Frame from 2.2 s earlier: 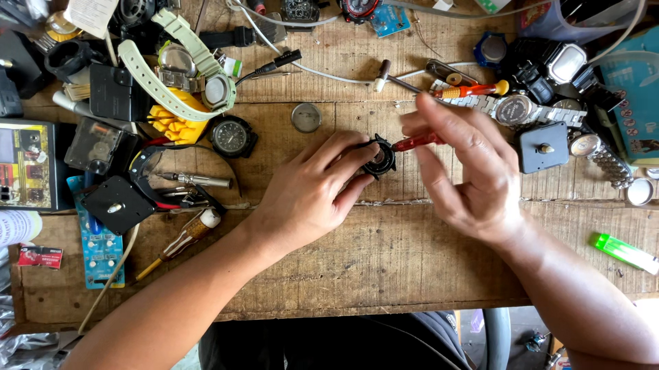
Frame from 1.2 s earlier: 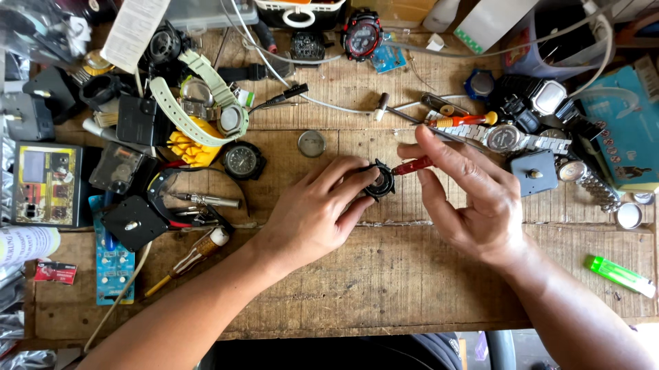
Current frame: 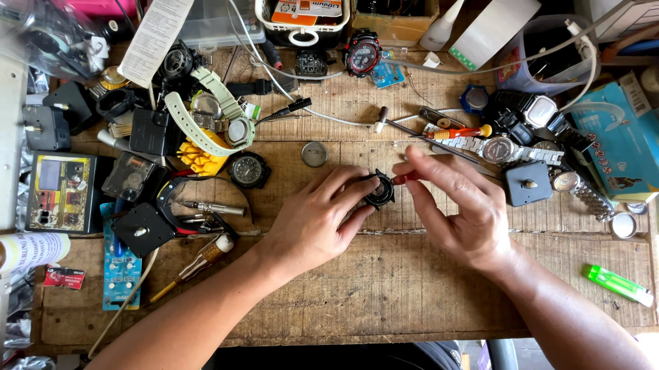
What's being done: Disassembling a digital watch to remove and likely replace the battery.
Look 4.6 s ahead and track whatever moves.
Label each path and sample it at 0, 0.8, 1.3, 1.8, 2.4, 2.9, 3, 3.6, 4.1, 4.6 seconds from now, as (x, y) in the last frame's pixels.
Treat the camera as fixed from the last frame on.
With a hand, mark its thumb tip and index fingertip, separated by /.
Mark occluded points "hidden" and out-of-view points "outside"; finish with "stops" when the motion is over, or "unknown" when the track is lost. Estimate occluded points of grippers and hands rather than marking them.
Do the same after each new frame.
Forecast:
red precision screwdriver: (407, 178) (408, 181) (406, 180) (410, 176) (411, 177) (420, 181) stops
right hand: (410, 182)/(411, 152) (403, 187)/(413, 159) (406, 184)/(412, 160) (413, 181)/(419, 151) (417, 182)/(422, 153) (427, 183)/(430, 153) (427, 183)/(428, 156) (428, 182)/(430, 155) (435, 178)/(440, 150) (434, 179)/(438, 151)

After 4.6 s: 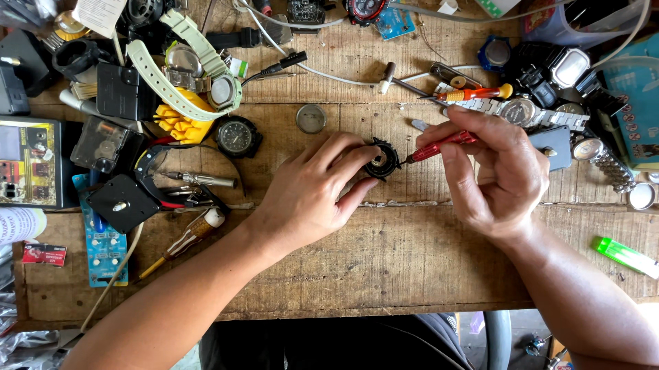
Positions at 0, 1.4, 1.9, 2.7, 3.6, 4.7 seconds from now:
red precision screwdriver: (438, 147) (449, 116) (448, 123) (462, 147) (472, 158) (473, 162)
right hand: (449, 145)/(456, 113) (466, 109)/(474, 75) (464, 119)/(461, 94) (486, 157)/(455, 144) (475, 163)/(454, 155) (479, 170)/(458, 149)

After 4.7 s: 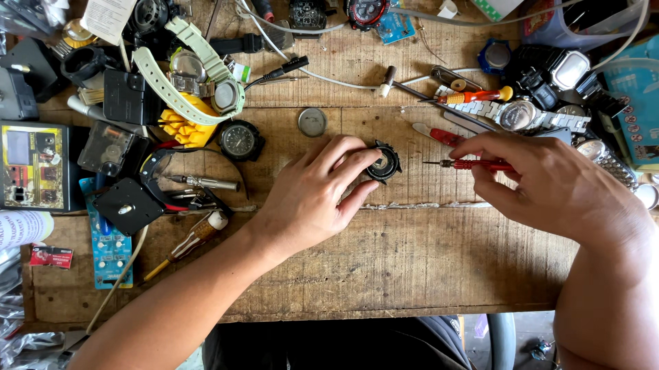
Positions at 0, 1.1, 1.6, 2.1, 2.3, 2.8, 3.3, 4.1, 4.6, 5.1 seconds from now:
red precision screwdriver: (474, 164) (440, 151) (438, 155) (438, 154) (436, 155) (425, 151) (416, 158) stops
right hand: (480, 173)/(459, 152) (443, 150)/(434, 140) (437, 155)/(431, 145) (435, 157)/(430, 145) (428, 158)/(426, 142) (419, 165)/(457, 110) (417, 160)/(431, 136) (416, 166)/(419, 144) (418, 164)/(418, 138) (421, 166)/(417, 147)

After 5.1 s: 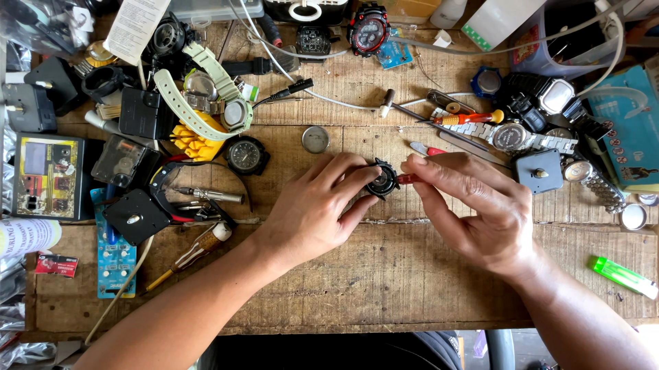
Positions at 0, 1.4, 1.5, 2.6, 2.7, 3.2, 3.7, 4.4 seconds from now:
left hand: (378, 198)/(376, 173) (378, 198)/(376, 173) (378, 198)/(376, 173) (388, 206)/(377, 172) (389, 206)/(376, 172) (370, 195)/(380, 167) (384, 202)/(380, 165) (386, 199)/(378, 160)
right hand: (418, 182)/(414, 164) (425, 181)/(415, 164) (417, 193)/(417, 169) (420, 187)/(420, 171) (426, 182)/(418, 169) (422, 184)/(420, 164) (416, 193)/(416, 172) (410, 193)/(414, 167)

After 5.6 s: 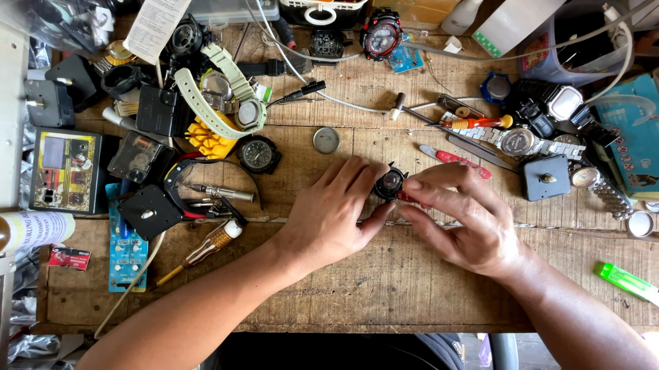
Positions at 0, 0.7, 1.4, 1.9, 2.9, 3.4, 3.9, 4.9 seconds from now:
red precision screwdriver: (414, 197) (416, 192) (412, 191) (426, 185) (434, 169) (433, 168) (427, 171) (427, 175)
right hand: (407, 210)/(414, 185) (418, 199)/(425, 171) (408, 201)/(419, 175) (424, 192)/(437, 160) (441, 170)/(452, 140) (441, 170)/(451, 141) (434, 169)/(443, 149) (434, 180)/(436, 158)

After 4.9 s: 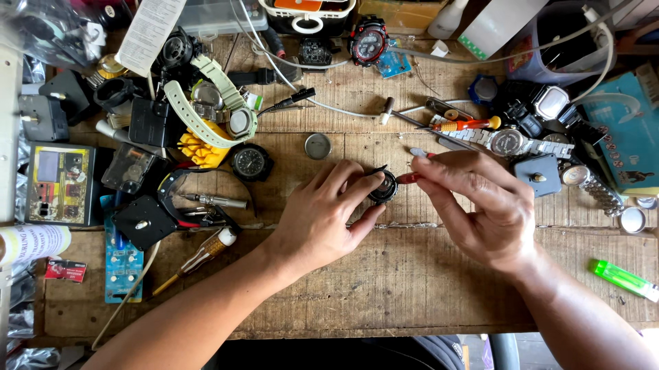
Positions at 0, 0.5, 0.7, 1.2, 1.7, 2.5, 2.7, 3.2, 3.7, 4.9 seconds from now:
red precision screwdriver: (413, 178) (414, 181) (414, 178) (411, 182) (413, 179) (412, 183) (417, 177) (416, 181) (424, 174) (447, 182)
right hand: (421, 183)/(421, 162) (425, 186)/(420, 164) (421, 192)/(421, 164) (415, 191)/(418, 171) (426, 180)/(419, 168) (420, 187)/(425, 172) (430, 177)/(423, 158) (419, 186)/(418, 165) (433, 174)/(426, 145) (449, 191)/(446, 174)

